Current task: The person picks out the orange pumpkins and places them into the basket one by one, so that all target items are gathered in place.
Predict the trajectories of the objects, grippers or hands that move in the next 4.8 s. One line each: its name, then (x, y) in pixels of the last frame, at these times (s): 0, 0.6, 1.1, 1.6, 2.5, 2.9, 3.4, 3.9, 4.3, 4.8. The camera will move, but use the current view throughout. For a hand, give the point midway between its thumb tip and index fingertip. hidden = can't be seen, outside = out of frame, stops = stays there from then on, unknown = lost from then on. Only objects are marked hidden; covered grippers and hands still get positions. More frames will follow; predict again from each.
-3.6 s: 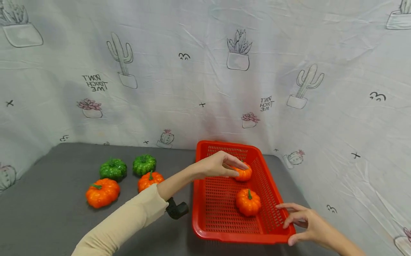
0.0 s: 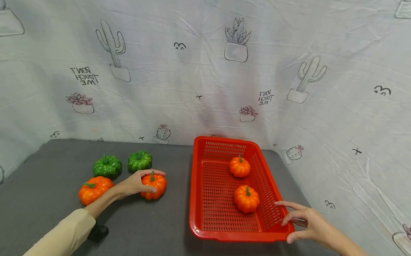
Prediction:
small orange pumpkin: (153, 186) (156, 175) (169, 163) (198, 152) (216, 154) (218, 157) (216, 162) (217, 165) (215, 168) (214, 171)
left hand: (157, 183) (160, 173) (175, 159) (203, 149) (223, 153) (223, 157) (221, 164) (221, 168) (219, 172) (217, 175)

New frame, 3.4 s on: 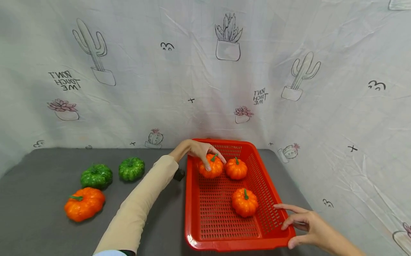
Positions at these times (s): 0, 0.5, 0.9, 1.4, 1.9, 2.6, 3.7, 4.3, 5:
small orange pumpkin: (211, 166) (212, 169) (210, 172) (209, 176) (208, 175) (207, 172) stops
left hand: (216, 168) (216, 172) (214, 176) (213, 179) (213, 178) (211, 175) (210, 173) (208, 169) (206, 153)

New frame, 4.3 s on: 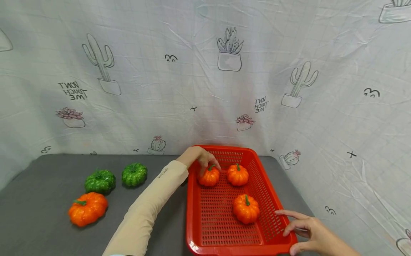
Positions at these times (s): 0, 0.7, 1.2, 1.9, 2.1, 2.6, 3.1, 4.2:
left hand: (210, 175) (208, 159) (187, 178) (143, 225) (132, 234) (89, 217) (67, 198) (88, 197)

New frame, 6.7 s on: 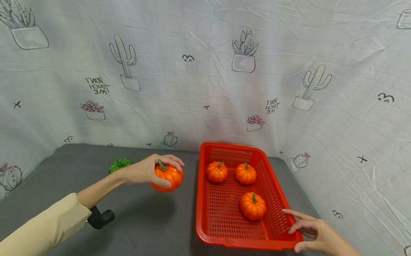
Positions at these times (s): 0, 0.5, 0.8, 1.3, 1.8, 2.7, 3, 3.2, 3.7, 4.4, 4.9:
large orange pumpkin: (167, 176) (190, 179) (204, 181) (222, 182) (226, 186) (226, 198) (225, 200) (224, 200) (222, 202) stops
left hand: (172, 180) (196, 183) (214, 183) (229, 186) (234, 192) (231, 203) (228, 205) (227, 206) (226, 208) stops

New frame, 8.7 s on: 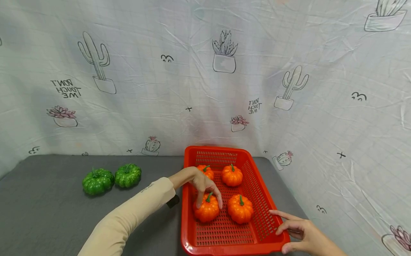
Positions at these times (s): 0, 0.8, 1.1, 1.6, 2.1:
left hand: (208, 210) (209, 210) (209, 209) (209, 207) (212, 201)

